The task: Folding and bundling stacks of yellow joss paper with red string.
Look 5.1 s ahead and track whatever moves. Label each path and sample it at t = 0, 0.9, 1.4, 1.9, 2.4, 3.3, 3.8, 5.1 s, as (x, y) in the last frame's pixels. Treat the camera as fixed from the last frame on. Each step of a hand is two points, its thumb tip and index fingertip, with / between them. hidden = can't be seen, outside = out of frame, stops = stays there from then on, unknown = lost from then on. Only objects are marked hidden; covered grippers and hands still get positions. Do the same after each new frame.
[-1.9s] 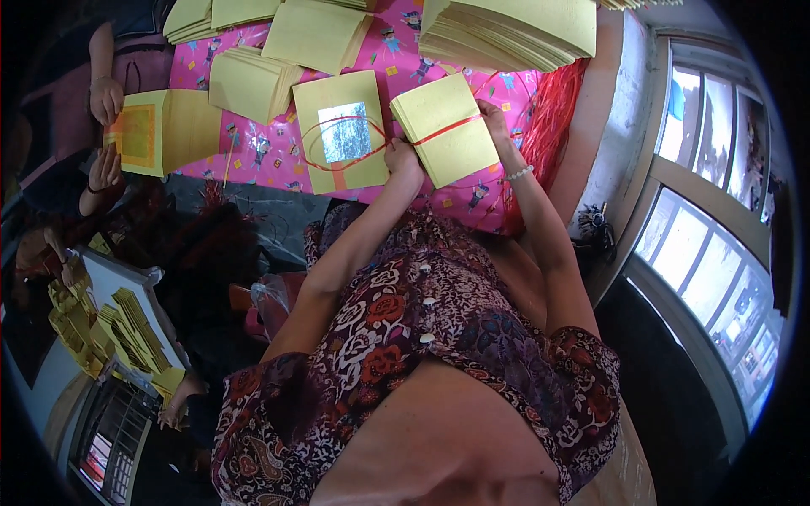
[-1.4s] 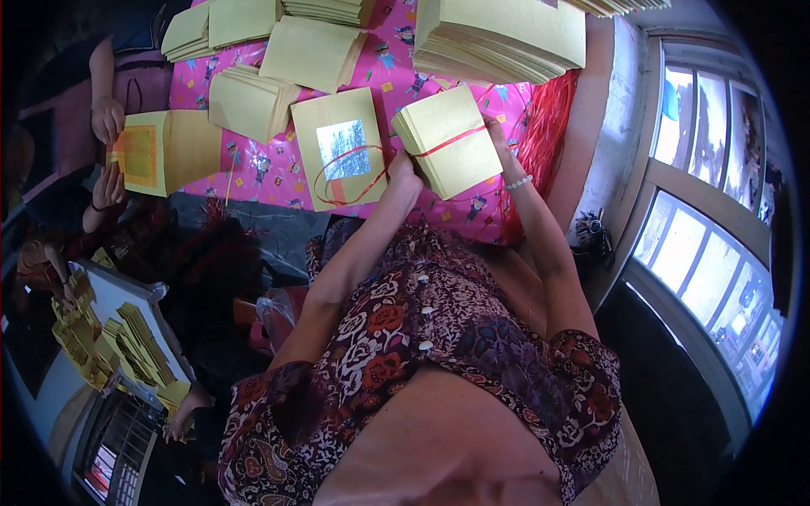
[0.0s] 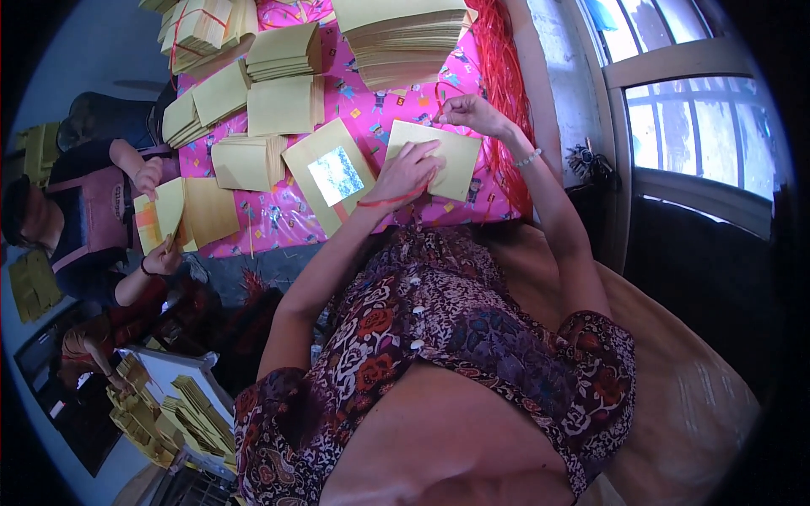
red string: (419, 185) (430, 134) (435, 138) (441, 146) (446, 150) (446, 143) (449, 142) (445, 151)
left hand: (430, 175)/(439, 165) (429, 144)/(432, 141) (435, 141)/(435, 140) (440, 146)/(439, 143) (447, 144)/(438, 147) (444, 146)/(441, 146) (442, 152)/(437, 149) (425, 153)/(420, 151)
right hand: (441, 122)/(439, 124) (441, 136)/(443, 131) (444, 142)/(449, 142) (448, 156)/(452, 150) (423, 183)/(427, 179) (456, 141)/(464, 131) (457, 136)/(463, 139) (483, 162)/(476, 164)

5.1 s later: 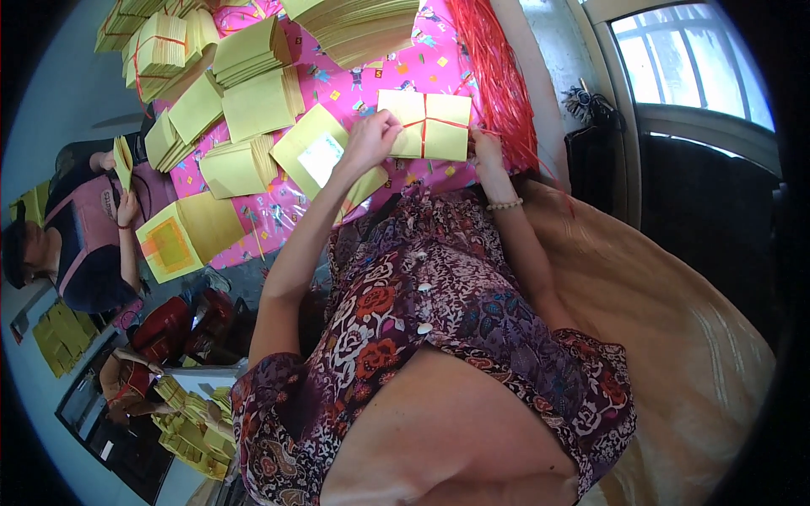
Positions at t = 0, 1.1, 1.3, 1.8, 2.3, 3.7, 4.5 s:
stack of folded yellow joss paper: (424, 125) (417, 125) (419, 125) (419, 129) (420, 129) (410, 118) (409, 119)
red string: (425, 120) (419, 120) (421, 120) (421, 124) (421, 123) (411, 117) (408, 116)
left hand: (400, 127)/(394, 125) (356, 112)/(359, 112) (364, 120)/(373, 118) (360, 114)/(342, 102) (374, 113)/(374, 113) (331, 86)/(336, 90) (351, 119)/(353, 123)
right hand: (472, 124)/(465, 128) (461, 123)/(454, 126) (460, 121)/(457, 126) (460, 123)/(459, 132) (460, 119)/(459, 127) (474, 96)/(470, 98) (472, 104)/(469, 104)

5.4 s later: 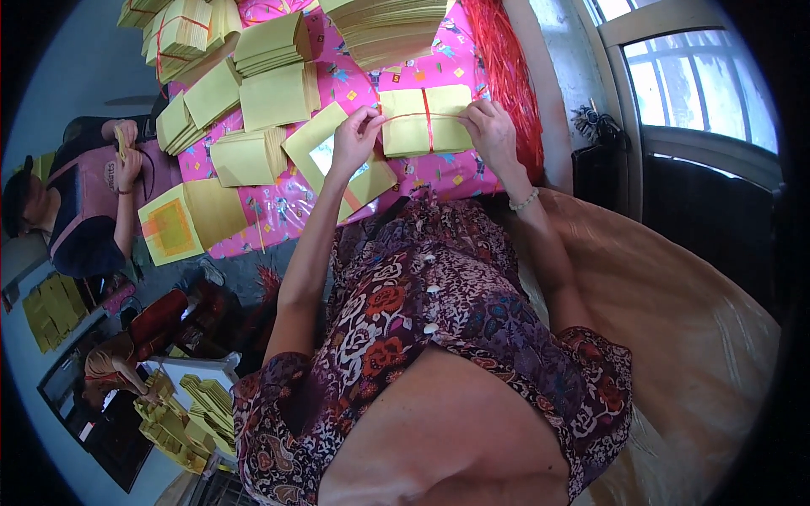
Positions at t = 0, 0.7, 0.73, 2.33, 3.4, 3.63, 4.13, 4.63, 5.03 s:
red string: (428, 115) (451, 109) (452, 108) (471, 109) (479, 111) (481, 116) (481, 109) (485, 118) (471, 118)
left hand: (379, 118)/(380, 121) (458, 114)/(457, 111) (458, 114)/(458, 112) (476, 114)/(474, 106) (480, 112)/(476, 109) (477, 118)/(476, 118) (478, 116)/(480, 114) (482, 119)/(482, 118) (465, 116)/(463, 117)
right hand: (463, 120)/(467, 116) (467, 121)/(471, 117) (468, 120)/(472, 116) (480, 118)/(486, 113) (491, 124)/(493, 119) (509, 107)/(510, 104) (493, 114)/(491, 109) (514, 119)/(525, 119) (511, 120)/(521, 125)

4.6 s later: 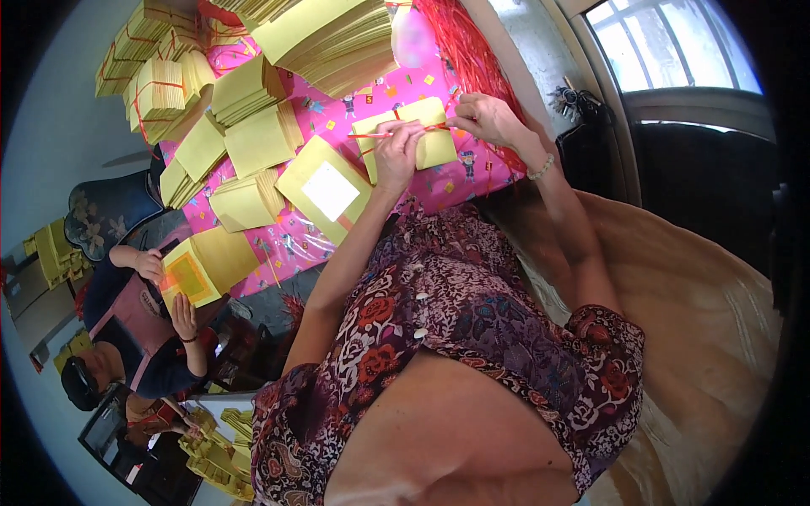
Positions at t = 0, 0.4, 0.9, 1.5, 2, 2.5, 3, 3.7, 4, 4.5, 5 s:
red string: (425, 129) (417, 131) (430, 121) (417, 128) (427, 126) (431, 121) (432, 121) (452, 119) (446, 120) (454, 124) (454, 121)
left hand: (421, 131)/(422, 130) (408, 131)/(406, 132) (432, 113)/(429, 113) (427, 174)/(437, 168) (413, 141)/(424, 127) (439, 124)/(440, 125) (434, 125)/(435, 129) (448, 121)/(442, 123) (448, 127)/(445, 126) (453, 120)/(452, 120) (451, 125)/(456, 119)
right hand: (454, 122)/(468, 118) (457, 122)/(470, 124) (445, 124)/(454, 126) (448, 123)/(457, 127) (447, 121)/(456, 125) (447, 123)/(456, 127) (449, 121)/(458, 125) (471, 120)/(479, 120) (454, 121)/(461, 115) (468, 131)/(469, 126) (458, 117)/(456, 113)

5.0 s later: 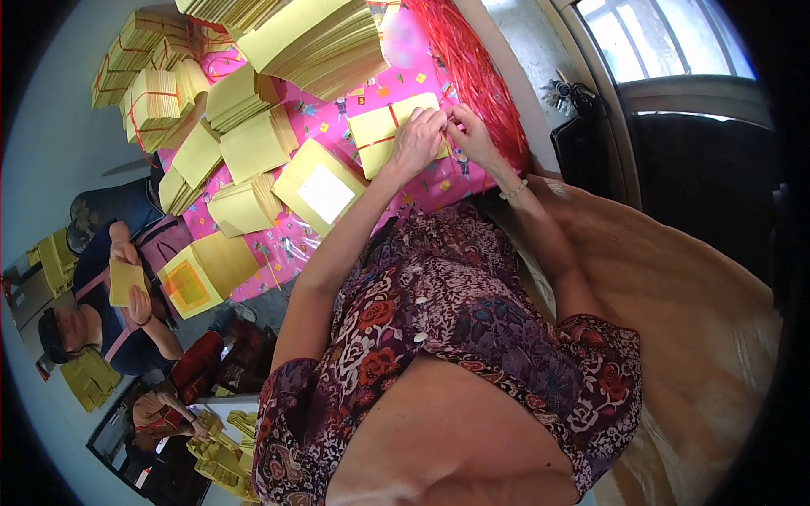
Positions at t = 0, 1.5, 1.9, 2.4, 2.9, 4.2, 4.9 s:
stack of folded yellow joss paper: (399, 134) (399, 134) (399, 134) (395, 130) (386, 137) stops
red string: (440, 128) (429, 120) (400, 132) (387, 133) (373, 136) stops
left hand: (438, 133)/(442, 127) (428, 118)/(428, 114) (393, 141)/(393, 140) (353, 136)/(342, 128) (340, 143)/(333, 133) (348, 153)/(320, 139) (333, 130)/(323, 121)
right hand: (445, 123)/(443, 119) (442, 114)/(445, 107) (425, 122)/(427, 117) (420, 157)/(420, 128) (411, 153)/(411, 130) (414, 122)/(413, 107) (405, 101)/(401, 94)

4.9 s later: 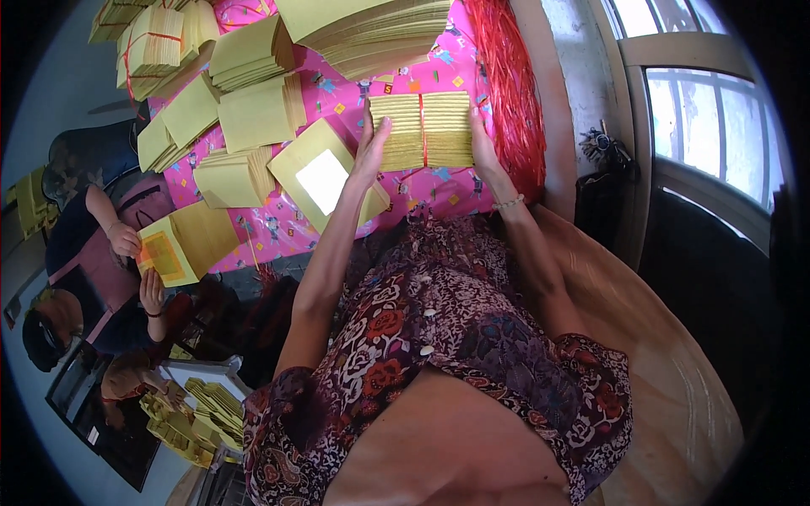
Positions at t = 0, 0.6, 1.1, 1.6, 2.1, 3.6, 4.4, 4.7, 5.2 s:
red string: (423, 130) (414, 139) (413, 139) (411, 137) (415, 138) (404, 136) (408, 142) (413, 144) (419, 143)
left hand: (387, 117)/(369, 101) (372, 107)/(363, 91) (385, 104)/(365, 95) (371, 117)/(362, 112) (385, 137)/(373, 124) (404, 175)/(389, 142) (396, 131)/(379, 97) (408, 137)/(390, 99) (377, 103)/(366, 102)
right hand: (475, 107)/(464, 95) (454, 102)/(451, 90) (446, 100)/(450, 89) (475, 114)/(463, 105) (466, 129)/(458, 114) (422, 174)/(421, 146) (415, 134)/(431, 96) (420, 140)/(434, 100) (461, 104)/(464, 94)

